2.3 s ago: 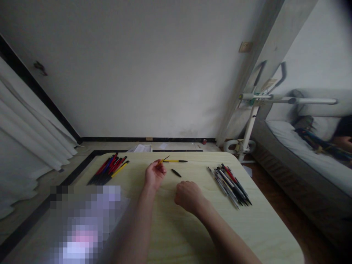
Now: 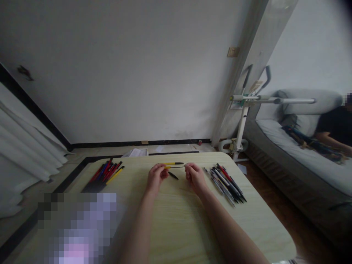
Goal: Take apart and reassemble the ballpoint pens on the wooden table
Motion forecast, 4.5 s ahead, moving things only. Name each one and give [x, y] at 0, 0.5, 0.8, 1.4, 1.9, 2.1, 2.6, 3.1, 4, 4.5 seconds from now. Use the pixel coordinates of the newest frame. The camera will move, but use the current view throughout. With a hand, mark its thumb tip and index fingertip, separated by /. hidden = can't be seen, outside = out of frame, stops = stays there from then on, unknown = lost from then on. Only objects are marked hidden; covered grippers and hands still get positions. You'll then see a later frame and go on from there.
yellow ballpoint pen: [164, 167] [162, 167] [161, 167] [163, 167] [163, 167] [163, 168] [164, 167] [156, 164] [154, 167] [157, 167]
black pen grip tip: [173, 175] [173, 175] [173, 175] [173, 175] [173, 175] [173, 175] [173, 175] [172, 175] [178, 167] [177, 168]
left hand: [164, 167]/[164, 166] [164, 167]/[164, 166] [165, 167]/[165, 166] [165, 167]/[165, 166] [164, 167]/[165, 166] [164, 167]/[165, 165] [165, 168]/[167, 166] [155, 165]/[155, 162] [157, 166]/[154, 165] [160, 167]/[158, 165]
right hand: [186, 166]/[186, 167] [186, 167]/[185, 168] [186, 166]/[185, 168] [185, 167]/[186, 169] [186, 166]/[186, 167] [184, 167]/[185, 168] [182, 169]/[183, 169] [175, 179]/[174, 175] [183, 169]/[183, 167] [182, 169]/[182, 167]

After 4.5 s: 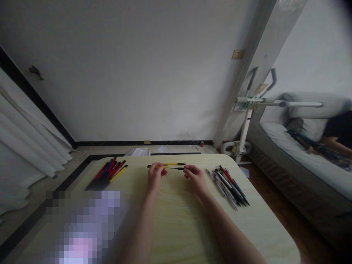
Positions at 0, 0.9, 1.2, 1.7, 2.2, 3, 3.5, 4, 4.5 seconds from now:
yellow ballpoint pen: [161, 167] [166, 168] stops
left hand: [164, 167]/[162, 166] [170, 168]/[168, 165] [170, 168]/[169, 165] [171, 169]/[170, 163] [171, 169]/[171, 165] [172, 169]/[172, 167] [173, 169]/[174, 167] [171, 168]/[172, 167] [172, 170]/[172, 165]
right hand: [186, 170]/[185, 168] [184, 172]/[182, 169] [184, 172]/[182, 170] [184, 171]/[182, 169] [183, 173]/[181, 171] [184, 171]/[183, 172] [185, 169]/[184, 173] [183, 172]/[181, 170] [183, 171]/[182, 175]

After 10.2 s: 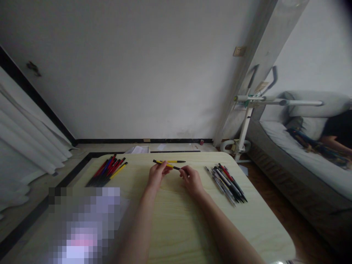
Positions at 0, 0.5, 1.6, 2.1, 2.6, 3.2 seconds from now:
right hand: [182, 171]/[180, 172] [178, 173]/[178, 171] [178, 175]/[177, 177] [178, 175]/[179, 181] [178, 173]/[177, 176] [177, 174]/[178, 182]

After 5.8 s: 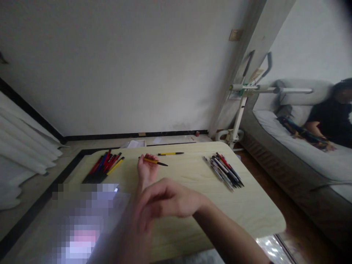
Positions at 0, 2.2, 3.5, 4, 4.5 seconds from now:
yellow ballpoint pen: [153, 161] [173, 154] [214, 175] stops
yellow ballpoint pen: [113, 168] [113, 168] [113, 168] [117, 166] [122, 164]
left hand: [146, 155]/[148, 156] [180, 186]/[178, 179] [172, 187]/[174, 184] [127, 168]/[128, 165] [118, 166]/[119, 167]
right hand: [145, 202]/[139, 201] [186, 156]/[183, 164] unknown

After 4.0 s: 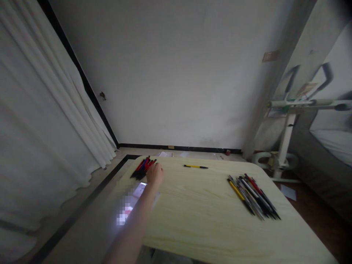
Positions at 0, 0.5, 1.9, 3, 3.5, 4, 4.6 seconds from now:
yellow ballpoint pen: [154, 168] [156, 167] [188, 169] [187, 172] [187, 172] [193, 174] [194, 178]
left hand: [161, 170]/[162, 168] [155, 167]/[155, 169] [188, 166]/[190, 171] [190, 169]/[190, 182] [191, 169]/[190, 182] [175, 181]/[176, 185] [129, 197]/[132, 194]

